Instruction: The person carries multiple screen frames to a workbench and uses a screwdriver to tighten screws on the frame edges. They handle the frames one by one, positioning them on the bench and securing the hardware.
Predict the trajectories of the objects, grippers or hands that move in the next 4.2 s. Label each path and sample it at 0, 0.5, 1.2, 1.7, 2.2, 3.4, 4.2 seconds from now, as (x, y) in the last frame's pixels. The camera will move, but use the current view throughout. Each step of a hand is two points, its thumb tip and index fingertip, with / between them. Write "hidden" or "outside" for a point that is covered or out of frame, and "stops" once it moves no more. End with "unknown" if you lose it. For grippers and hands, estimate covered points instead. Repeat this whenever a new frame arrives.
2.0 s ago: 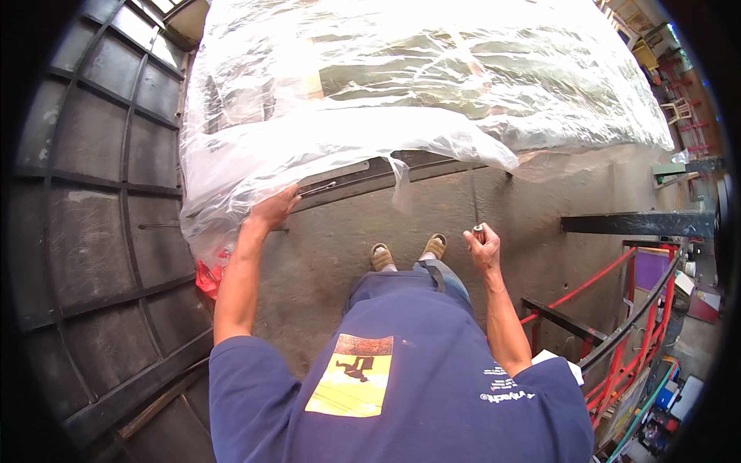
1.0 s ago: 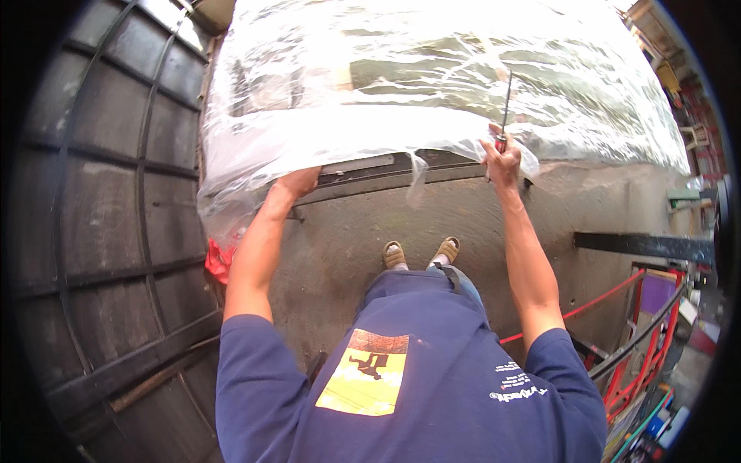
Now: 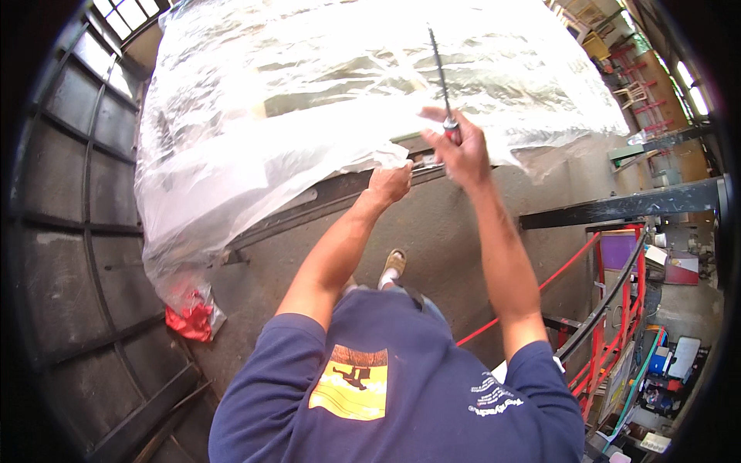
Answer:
long screwdriver with red and white handle: (448, 113) (435, 156) (487, 253) (598, 198) (583, 200) (627, 198) (648, 239)
large clear plastic sheet: (353, 87) (411, 72) (567, 72) stops
pair of steel wrenches: (417, 166) (402, 225) (384, 293) (592, 182) (629, 134) (657, 156) hidden
left hand: (406, 174)/(406, 167) (408, 158)/(405, 153) (360, 303)/(342, 302) (549, 191)/(538, 193) (601, 141)/(595, 140) (644, 153)/(642, 150) (634, 200)/(632, 197)
right hand: (427, 131)/(426, 114) (419, 173)/(422, 155) (482, 243)/(474, 253) (601, 195)/(596, 194) (587, 196)/(584, 193) (631, 199)/(628, 199) (651, 237)/(647, 238)

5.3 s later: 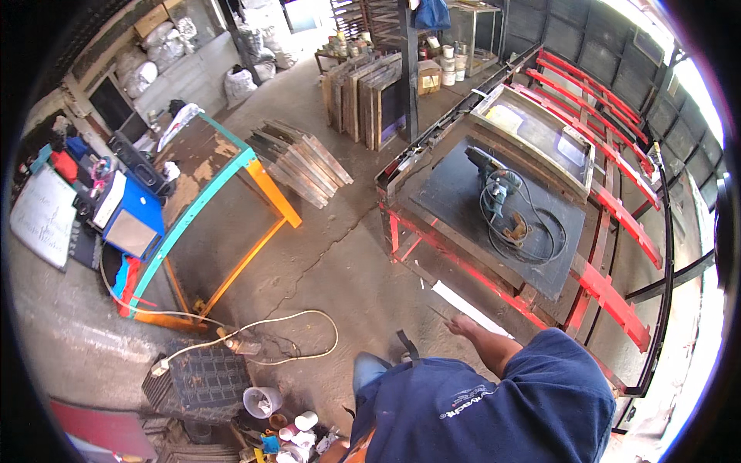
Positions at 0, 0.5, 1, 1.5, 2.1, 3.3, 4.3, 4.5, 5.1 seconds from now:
long screwdriver with red and white handle: (452, 322) (346, 237) (359, 152) (406, 112) (446, 88) (475, 76) (498, 73) (494, 76) (492, 77)
pair of steel wrenches: hidden (262, 273) (316, 137) (385, 91) (479, 75) (495, 77) stops
left hand: (344, 415)/(344, 420) (264, 278)/(263, 282) (314, 141)/(314, 147) (380, 92)/(378, 96) (473, 73)/(470, 76) (488, 74)/(494, 75) (487, 94)/(487, 98) stops
right hand: (442, 323)/(450, 325) (343, 232)/(343, 239) (360, 150)/(355, 153) (405, 110)/(403, 112) (449, 87)/(446, 88) (468, 71)/(478, 79) (498, 73)/(505, 74) (495, 77)/(500, 77) (492, 76)/(495, 78)

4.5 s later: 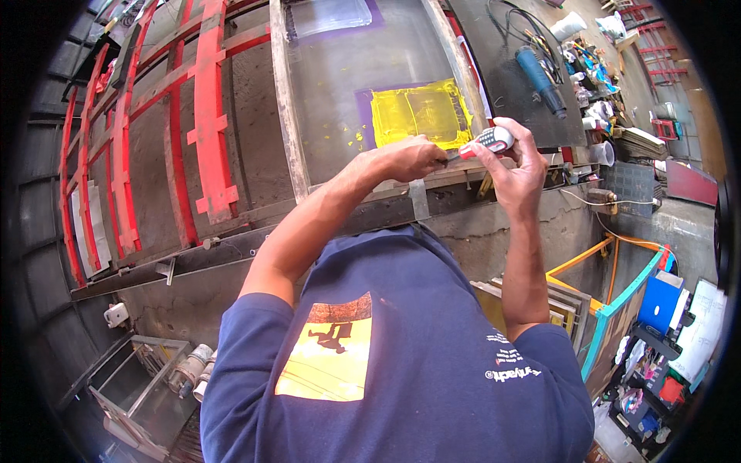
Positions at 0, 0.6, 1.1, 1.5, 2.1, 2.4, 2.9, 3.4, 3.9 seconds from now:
long screwdriver with red and white handle: (480, 146) (483, 152) (484, 163) (474, 159) (470, 155) (461, 163) (478, 150) (463, 150) (458, 136)
left hand: (440, 169)/(436, 166) (440, 170)/(434, 168) (437, 171)/(436, 168) (419, 148)/(423, 141) (461, 172)/(465, 156) (466, 171)/(465, 147) (468, 166)/(468, 150) (454, 164)/(452, 144) (466, 150)/(462, 133)
right hand: (476, 146)/(495, 121) (478, 154)/(501, 133) (472, 160)/(500, 148) (463, 157)/(484, 151) (466, 166)/(481, 148) (464, 171)/(466, 146) (480, 163)/(481, 134) (460, 163)/(459, 128) (459, 137)/(467, 118)

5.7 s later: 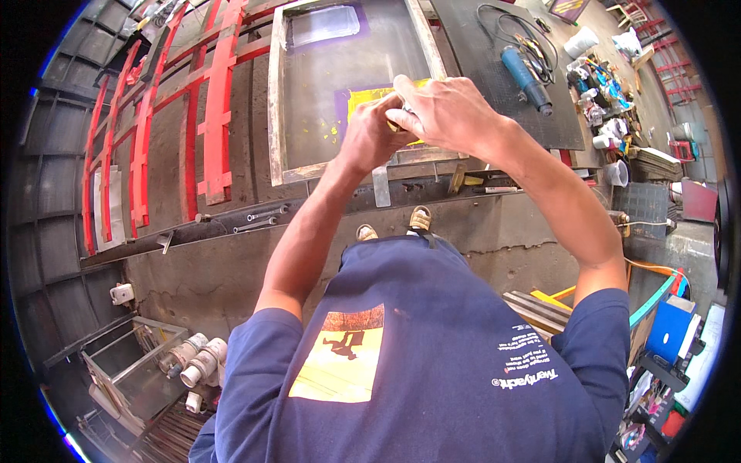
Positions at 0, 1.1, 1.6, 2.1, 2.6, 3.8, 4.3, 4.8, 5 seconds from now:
long screwdriver with red and white handle: (403, 113) (412, 117) (451, 130) (475, 169) (461, 170) (383, 127) (386, 128) (383, 130) (378, 127)
left hand: (414, 129)/(411, 108) (414, 136)/(411, 110) (391, 161)/(390, 158) (429, 197)/(424, 194) (426, 194)/(418, 193) (376, 156)/(373, 153) (378, 156)/(378, 154) (375, 157)/(380, 152) (360, 146)/(367, 131)
right hand: (401, 116)/(411, 98) (412, 128)/(410, 101) (461, 126)/(466, 117) (493, 158)/(500, 153) (476, 163)/(484, 154) (373, 127)/(392, 109) (374, 128)/(397, 114) (363, 133)/(400, 122) (355, 128)/(395, 120)

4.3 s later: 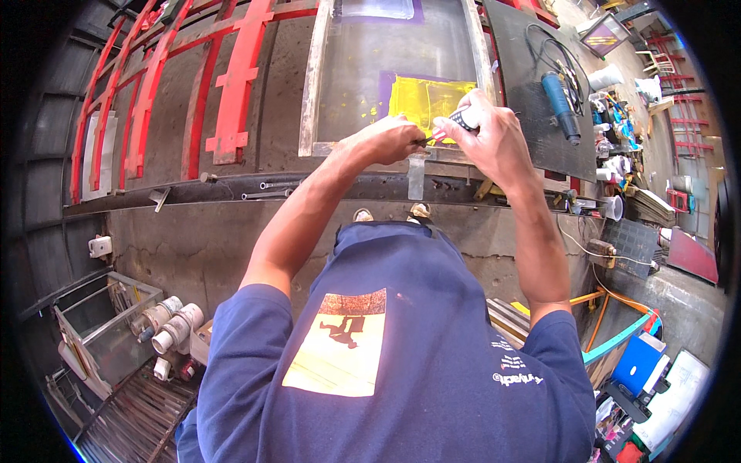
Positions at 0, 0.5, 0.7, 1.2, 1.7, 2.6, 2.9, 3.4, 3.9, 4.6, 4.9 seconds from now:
long screwdriver with red and white handle: (452, 126) (449, 128) (444, 123) (432, 117) (424, 119) (427, 110) (427, 109) (433, 123) (454, 110) (496, 174) (499, 199)
metal T-shaped bracket clamp: (416, 177) (416, 177) (416, 177) (416, 177) (416, 177) (416, 177) (416, 177) (416, 177) (416, 177) (436, 205) (446, 203)
left hand: (419, 148)/(417, 146) (415, 149)/(419, 144) (407, 135)/(415, 121) (429, 141)/(423, 128) (422, 137)/(422, 113) (434, 141)/(431, 118) (431, 132)/(430, 109) (431, 131)/(428, 118) (419, 132)/(399, 123) (430, 213)/(431, 223) (438, 210)/(431, 220)
right hand: (442, 123)/(464, 115) (431, 125)/(464, 124) (426, 119)/(459, 120) (433, 133)/(434, 106) (422, 122)/(428, 101) (424, 116)/(428, 88) (417, 116)/(430, 99) (432, 122)/(428, 100) (450, 115)/(442, 95) (512, 176)/(516, 160) (510, 208)/(506, 194)

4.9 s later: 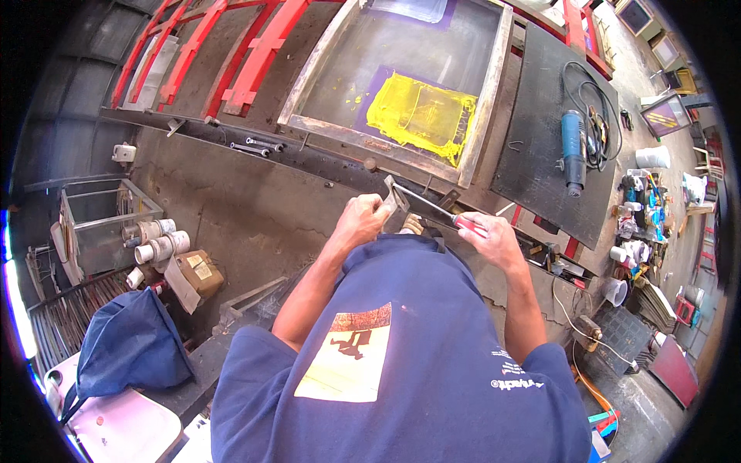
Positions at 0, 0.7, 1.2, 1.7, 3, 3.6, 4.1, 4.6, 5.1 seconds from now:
long screwdriver with red and white handle: (456, 219) (421, 211) (437, 216) (450, 208) (494, 218) (427, 181) (312, 111) (305, 125) (306, 136)
metal T-shaped bracket clamp: (395, 204) (385, 195) (390, 195) (397, 190) (197, 149) (194, 129) (181, 122) stops
left hand: (387, 208)/(380, 217) (382, 204)/(372, 210) (385, 219)/(381, 215) (383, 211)/(377, 211) (201, 154)/(204, 156) (196, 129)/(197, 138) (300, 92)/(310, 102) (276, 56)/(289, 68) (293, 79)/(305, 97)
right hand: (464, 232)/(466, 217) (423, 223)/(428, 210) (436, 222)/(446, 223) (445, 214)/(457, 218) (475, 214)/(475, 224) (404, 175)/(410, 185) (294, 125)/(313, 140) (296, 142)/(323, 164) (300, 155)/(310, 170)

